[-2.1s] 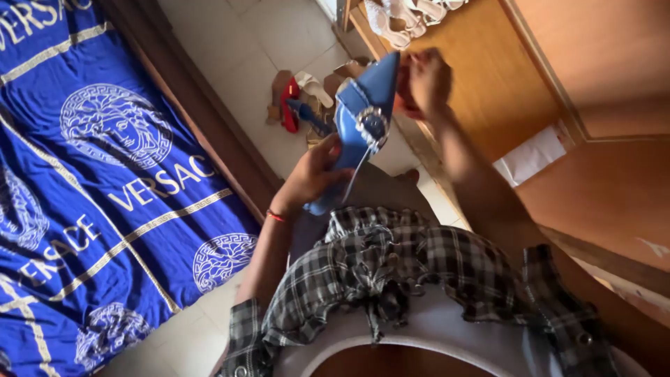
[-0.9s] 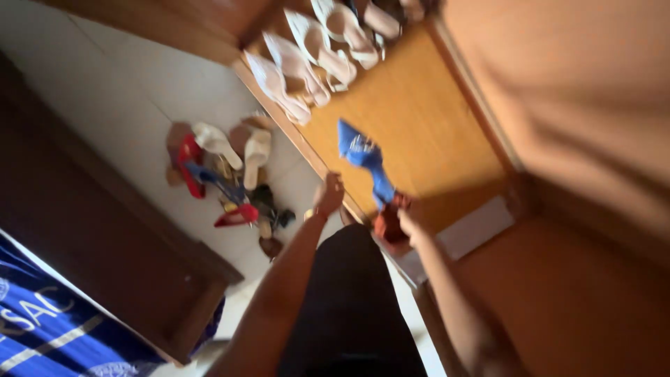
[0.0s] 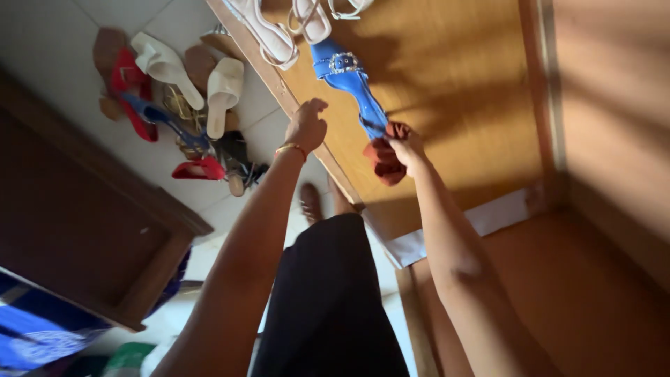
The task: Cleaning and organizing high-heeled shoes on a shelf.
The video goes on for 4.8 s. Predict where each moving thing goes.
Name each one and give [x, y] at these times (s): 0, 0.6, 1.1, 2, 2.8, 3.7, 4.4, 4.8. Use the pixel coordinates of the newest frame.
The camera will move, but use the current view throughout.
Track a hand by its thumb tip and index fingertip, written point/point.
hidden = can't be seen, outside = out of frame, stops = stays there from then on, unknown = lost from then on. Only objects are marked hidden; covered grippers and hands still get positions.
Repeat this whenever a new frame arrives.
blue slingback heel with jeweled buckle: [354, 86] [401, 52] [407, 59] [366, 123] stops
blue slingback heel with jeweled buckle: [165, 121] [165, 121] [165, 121] [165, 121] [109, 238] hidden hidden hidden
rust-red cloth: [385, 157] [418, 132] [429, 138] [268, 208] [267, 279] hidden hidden hidden
left hand: [319, 120]/[324, 104] [303, 132]/[307, 121] [270, 140]/[273, 134] [235, 152]/[226, 146] [140, 282]/[133, 267] unknown
right hand: [384, 137]/[390, 133] [433, 107]/[436, 101] [443, 114]/[447, 108] [254, 186]/[268, 171] [223, 239]/[251, 247] unknown

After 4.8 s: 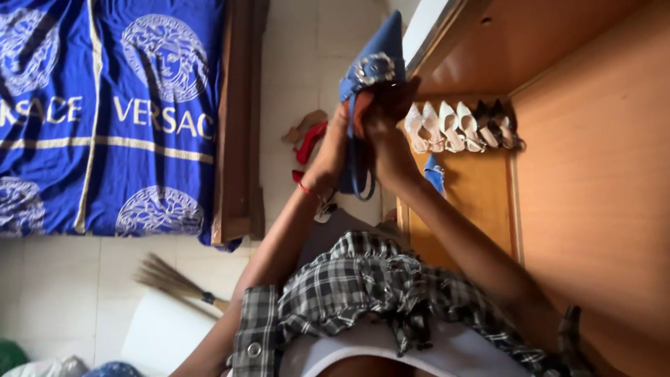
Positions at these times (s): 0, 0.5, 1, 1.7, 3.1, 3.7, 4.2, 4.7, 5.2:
blue slingback heel with jeweled buckle: [364, 103] [368, 107] [345, 118] [440, 90] [316, 139] [327, 144] [329, 120] [328, 136] [332, 146]
rust-red cloth: [382, 105] [395, 109] [363, 147] [391, 116] [345, 122] [337, 116] [328, 140] [331, 169] [341, 132]
left hand: [340, 109]/[365, 101] [370, 127]/[362, 113] [310, 113]/[366, 122] [376, 175]/[379, 166] [329, 169]/[328, 162] [344, 166]/[338, 169] [322, 167]/[311, 143] [331, 171]/[313, 151] [334, 163]/[336, 164]
right hand: [371, 135]/[368, 115] [366, 120]/[371, 99] [375, 168]/[353, 167] [372, 141]/[371, 131] [364, 106]/[349, 104] [353, 126]/[333, 115] [344, 141]/[324, 140] [325, 186]/[327, 189] [364, 130]/[349, 114]

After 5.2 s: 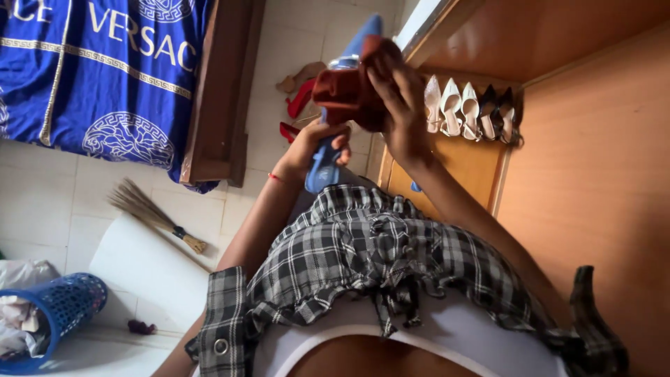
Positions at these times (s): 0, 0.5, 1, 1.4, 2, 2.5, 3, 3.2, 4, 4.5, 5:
blue slingback heel with jeweled buckle: [339, 110] [359, 120] [325, 102] [323, 76] [322, 76] [287, 75] [302, 69] [300, 71] [309, 72] [322, 92] [340, 120]
rust-red cloth: [356, 89] [372, 63] [406, 51] [327, 91] [337, 101] [407, 101] [364, 119] [388, 107] [375, 103] [434, 72] [348, 76]
left hand: [341, 124]/[343, 127] [364, 137]/[361, 133] [322, 113]/[332, 112] [297, 86]/[334, 77] [302, 84]/[334, 87] [276, 68]/[299, 65] [307, 77]/[343, 58] [306, 81]/[317, 67] [365, 113]/[334, 73] [321, 138]/[327, 76] [349, 148]/[359, 112]
right hand: [381, 93]/[370, 70] [389, 63]/[379, 67] [435, 56]/[437, 41] [342, 127]/[324, 106] [355, 116]/[342, 115] [446, 83]/[429, 68] [369, 94]/[367, 81] [414, 66]/[401, 66] [375, 106]/[370, 99] [468, 61]/[466, 37] [345, 125]/[328, 85]

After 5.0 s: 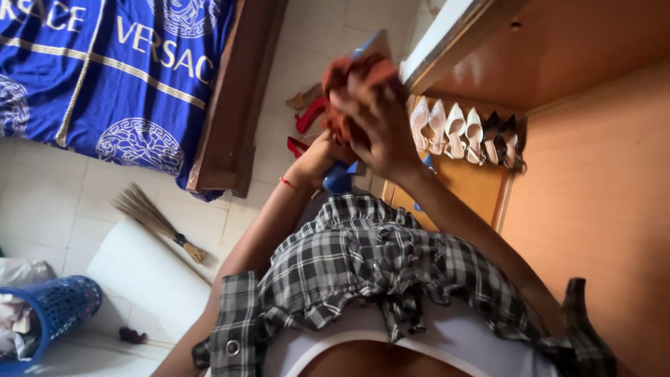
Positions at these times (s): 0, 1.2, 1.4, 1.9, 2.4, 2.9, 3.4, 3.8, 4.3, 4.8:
blue slingback heel with jeweled buckle: [345, 131] [401, 92] [412, 87] [343, 112] [308, 107] [333, 128] [328, 130] [323, 137] [327, 135] [314, 140]
rust-red cloth: [356, 89] [433, 87] [435, 84] [372, 93] [381, 134] [402, 63] [419, 70] [382, 84] [383, 84] [373, 86]
left hand: [353, 159]/[365, 125] [355, 161]/[396, 113] [359, 154]/[400, 116] [304, 90]/[356, 99] [309, 115]/[319, 104] [377, 165]/[384, 121] [364, 152]/[372, 125] [361, 155]/[370, 118] [371, 170]/[383, 118] [370, 153]/[376, 108]
right hand: [350, 137]/[337, 97] [414, 101]/[432, 64] [393, 110]/[444, 63] [345, 140]/[372, 77] [400, 118]/[371, 118] [391, 88]/[395, 66] [427, 82]/[416, 79] [378, 105]/[365, 92] [380, 87]/[366, 75] [363, 108]/[360, 76]

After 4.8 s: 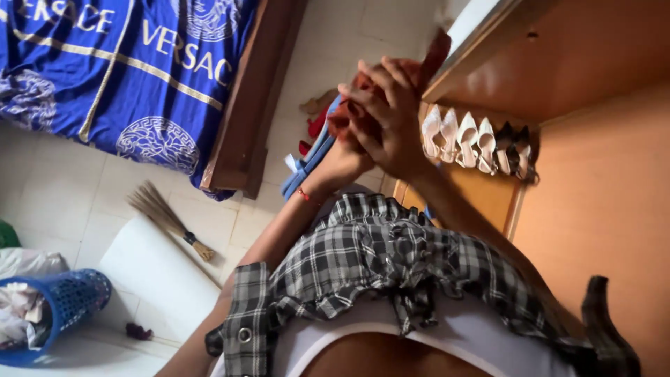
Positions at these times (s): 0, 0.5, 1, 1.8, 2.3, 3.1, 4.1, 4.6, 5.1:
blue slingback heel with jeweled buckle: [322, 141] [342, 67] [358, 118] [343, 129] [375, 106] [408, 110] [412, 89] [404, 151] [401, 142]
rust-red cloth: [382, 89] [424, 102] [420, 80] [380, 104] [396, 94] [401, 120] [369, 128] [376, 172] [484, 100]
left hand: [376, 155]/[384, 112] [316, 121]/[336, 65] [377, 160]/[396, 106] [333, 102]/[369, 99] [377, 131]/[375, 137] [410, 186]/[390, 171] [369, 134]/[372, 113] [375, 166]/[402, 136] [391, 178]/[385, 138]
right hand: [371, 110]/[370, 79] [433, 103]/[424, 80] [437, 39]/[428, 37] [383, 103]/[374, 82] [406, 96]/[392, 72] [423, 93]/[434, 77] [384, 123]/[390, 104] [384, 186]/[377, 170] [526, 81]/[518, 55]

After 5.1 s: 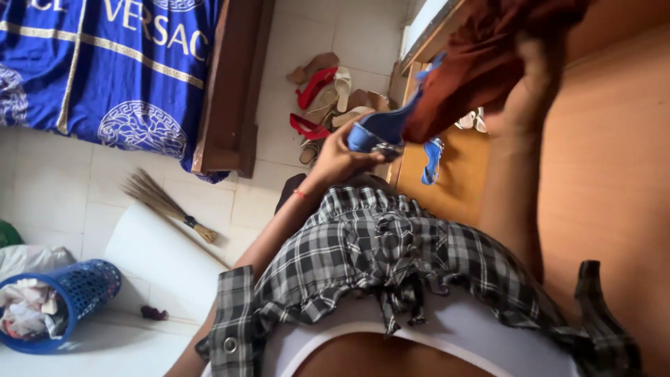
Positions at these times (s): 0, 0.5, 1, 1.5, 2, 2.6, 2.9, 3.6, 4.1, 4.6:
blue slingback heel with jeweled buckle: [389, 120] [370, 117] [347, 89] [372, 126] [383, 107] [357, 103] [362, 128] [369, 137] [382, 149] [439, 147]
rust-red cloth: [476, 68] [389, 74] [373, 103] [370, 171] [367, 172] [499, 39] [406, 30] [408, 66] [432, 89] [443, 178]
left hand: [381, 161]/[373, 117] [370, 156]/[363, 122] [344, 148]/[328, 103] [320, 149]/[362, 111] [346, 160]/[373, 89] [342, 165]/[334, 116] [350, 174]/[354, 133] [338, 174]/[351, 158] [327, 191]/[333, 170] [399, 108]/[408, 116]
right hand: [522, 42]/[512, 12] [380, 81]/[387, 44] [370, 109]/[357, 85] [361, 163]/[350, 153] [366, 157]/[351, 129] [500, 39]/[464, 5] [395, 63]/[409, 26] [417, 46]/[405, 43] [473, 84]/[442, 82] [512, 158]/[498, 148]

